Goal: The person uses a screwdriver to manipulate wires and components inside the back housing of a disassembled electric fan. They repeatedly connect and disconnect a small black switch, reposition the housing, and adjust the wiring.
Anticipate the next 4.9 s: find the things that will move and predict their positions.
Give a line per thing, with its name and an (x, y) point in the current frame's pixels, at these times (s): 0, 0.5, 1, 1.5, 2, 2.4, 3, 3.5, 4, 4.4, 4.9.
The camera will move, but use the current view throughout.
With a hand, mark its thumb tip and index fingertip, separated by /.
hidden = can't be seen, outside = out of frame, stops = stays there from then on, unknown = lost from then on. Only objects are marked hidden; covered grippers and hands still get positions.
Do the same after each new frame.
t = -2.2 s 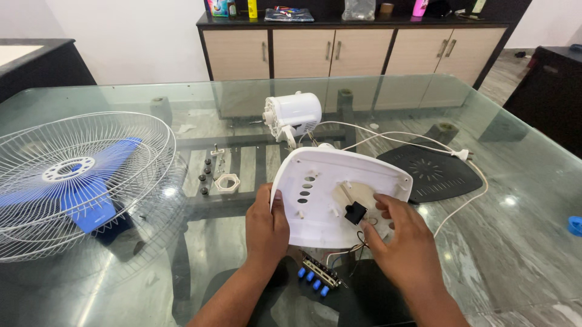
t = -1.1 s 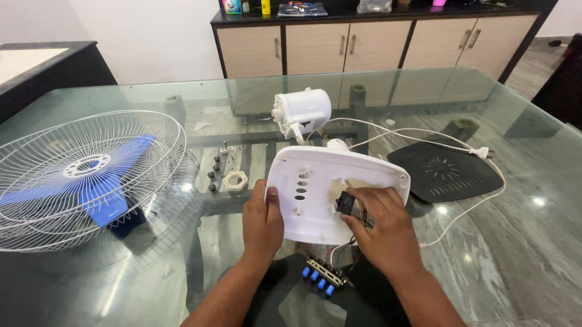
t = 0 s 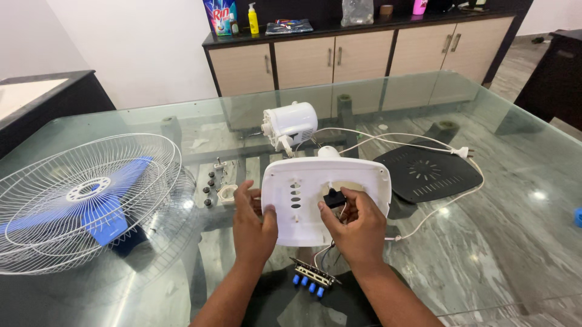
small black box component: (335, 198) (333, 197) (329, 200) (325, 207) (326, 204) (331, 211) (330, 209) (328, 200) (330, 199) (331, 199) (336, 197)
left hand: (270, 207)/(252, 181) (315, 172)/(318, 149) (305, 172)/(299, 154) (301, 181)/(304, 180) (296, 189)/(303, 187) (289, 188)/(296, 184) (292, 190)/(298, 190) (303, 196)/(309, 187) (316, 207)/(319, 191) (313, 204)/(316, 198) (321, 201)/(322, 186)
right hand: (321, 205)/(341, 191) (321, 205)/(341, 191) (318, 208)/(338, 195) (324, 206)/(332, 197) (324, 215)/(331, 195) (333, 219)/(335, 204) (333, 217)/(336, 204) (328, 210)/(335, 191) (332, 207)/(339, 192) (333, 207)/(340, 191) (336, 204)/(344, 191)

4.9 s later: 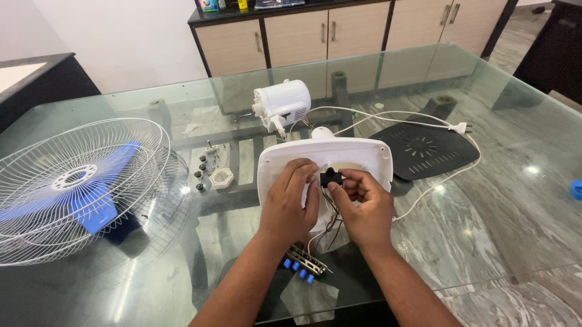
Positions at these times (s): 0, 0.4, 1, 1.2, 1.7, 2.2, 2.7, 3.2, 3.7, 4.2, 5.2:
white plastic fan base housing: (325, 183) (326, 183) (327, 183) (326, 183) (323, 181) (322, 180) (322, 179) (340, 179) (345, 171) (342, 173) (316, 181)
small black box component: (331, 178) (332, 178) (332, 179) (332, 180) (329, 179) (327, 177) (326, 180) (337, 182) (342, 176) (343, 175) (323, 179)
left hand: (315, 183)/(316, 167) (316, 186)/(319, 168) (319, 193)/(319, 168) (321, 196)/(321, 168) (322, 194)/(323, 168) (321, 189)/(320, 170) (322, 190)/(319, 172) (335, 196)/(331, 174) (344, 187)/(334, 171) (344, 186)/(339, 170) (316, 192)/(313, 174)
right hand: (331, 186)/(339, 172) (333, 185)/(339, 172) (334, 186)/(341, 173) (332, 186)/(340, 174) (330, 187)/(338, 173) (328, 186)/(337, 170) (356, 181)/(358, 174) (211, 207)/(208, 197) (216, 154)/(204, 153) (213, 170)/(213, 162) (323, 145)/(338, 151)

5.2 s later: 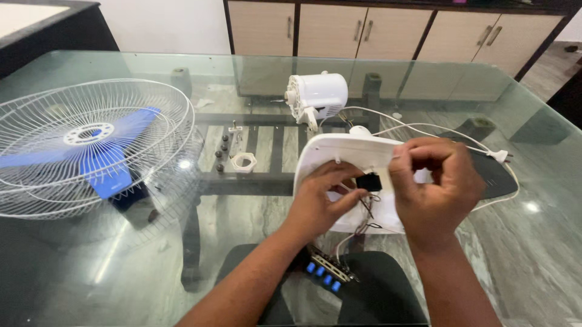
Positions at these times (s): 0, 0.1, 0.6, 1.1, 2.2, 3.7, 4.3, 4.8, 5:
white plastic fan base housing: (360, 183) (361, 182) (365, 178) (367, 183) (370, 181) (369, 179) (371, 181) stops
small black box component: (368, 183) (365, 181) (371, 186) (373, 190) (375, 196) (377, 201) stops
left hand: (359, 195)/(358, 175) (358, 194)/(357, 172) (361, 198)/(368, 175) (368, 201)/(374, 179) (372, 210)/(379, 187) (367, 212)/(376, 191) (372, 212)/(376, 190) stops
right hand: (394, 147)/(411, 157) (424, 153)/(437, 155) (394, 188)/(396, 175) (383, 197)/(387, 186) (384, 201)/(387, 193) stops

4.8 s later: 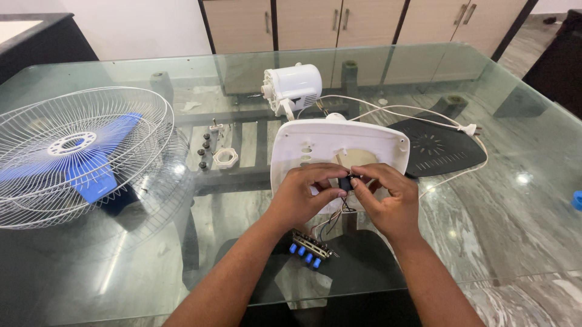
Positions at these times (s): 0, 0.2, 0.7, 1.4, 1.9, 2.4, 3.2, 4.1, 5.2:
white plastic fan base housing: (339, 165) (340, 168) (338, 167) (340, 173) (337, 175) (339, 176) (339, 179) (342, 182) (339, 183)
small black box component: (346, 183) (346, 184) (344, 181) (348, 163) (336, 174) (334, 175) (335, 176) (340, 177) (336, 180)
small metal screw: (350, 175) (349, 176) (347, 173) (342, 169) (338, 166) (339, 165) hidden hidden hidden
left hand: (343, 196)/(345, 175) (343, 196)/(344, 176) (334, 177)/(334, 168) (366, 141)/(352, 128) (345, 140)/(334, 137) (341, 143)/(335, 140) (333, 151)/(335, 140) (336, 173)/(340, 136) (330, 172)/(341, 135)
right hand: (354, 183)/(354, 169) (353, 184)/(354, 172) (353, 181)/(354, 170) (357, 162)/(361, 155) (340, 171)/(354, 164) (340, 173)/(346, 165) (341, 174)/(339, 161) (346, 174)/(342, 165) (341, 177)/(343, 169)

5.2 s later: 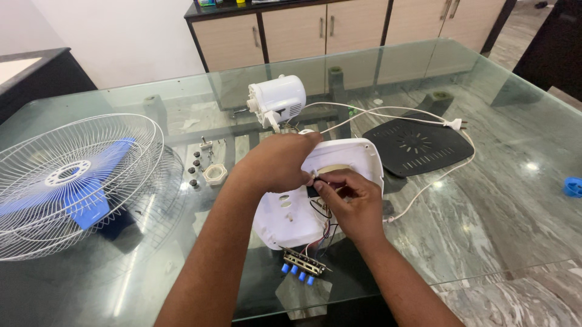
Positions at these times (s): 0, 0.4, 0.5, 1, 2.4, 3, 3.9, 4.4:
white plastic fan base housing: (317, 192) (317, 191) (318, 190) (318, 190) (306, 171) (304, 163) (306, 160) (313, 161)
small black box component: (314, 189) (316, 187) (316, 187) (320, 184) (294, 167) (291, 161) (290, 162) (296, 163)
green-handled screwdriver: hidden hidden hidden hidden hidden (380, 145) (319, 177) (324, 170)
left hand: (307, 181)/(315, 144) (310, 180)/(313, 142) (310, 181)/(311, 145) (308, 184)/(309, 146) (284, 172)/(275, 151) (283, 166)/(277, 151) (286, 166)/(279, 153) (293, 166)/(279, 153)
right hand: (319, 185)/(320, 177) (321, 183)/(322, 174) (321, 183)/(322, 173) (369, 172)/(359, 174) (358, 162)/(364, 156) (368, 144)/(376, 139) (303, 170)/(309, 163) (307, 166)/(314, 162)

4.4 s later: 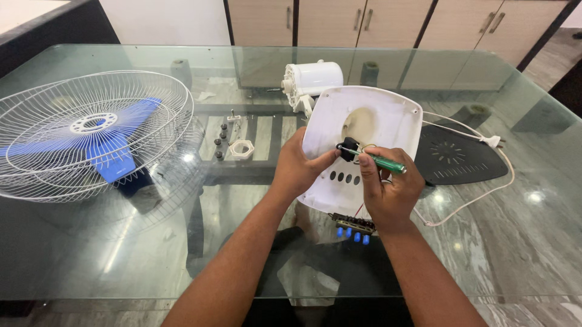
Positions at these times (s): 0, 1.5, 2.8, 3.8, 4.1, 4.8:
white plastic fan base housing: (358, 151) (372, 155) (368, 154) (372, 152) stops
small black box component: (348, 149) (360, 153) (360, 153) (356, 152) (355, 158) (361, 165)
green-handled screwdriver: (377, 161) (401, 157) (387, 143) (380, 156) (381, 160) (388, 152)
left hand: (338, 153)/(324, 137) (334, 165)/(335, 129) (322, 155)/(327, 128) (327, 155)/(330, 129) (328, 155)/(331, 131) (333, 157)/(333, 129)
right hand: (360, 154)/(367, 151) (379, 150)/(425, 141) (370, 143)/(399, 127) (359, 147)/(360, 141) (356, 154)/(357, 144) (363, 155)/(372, 153)

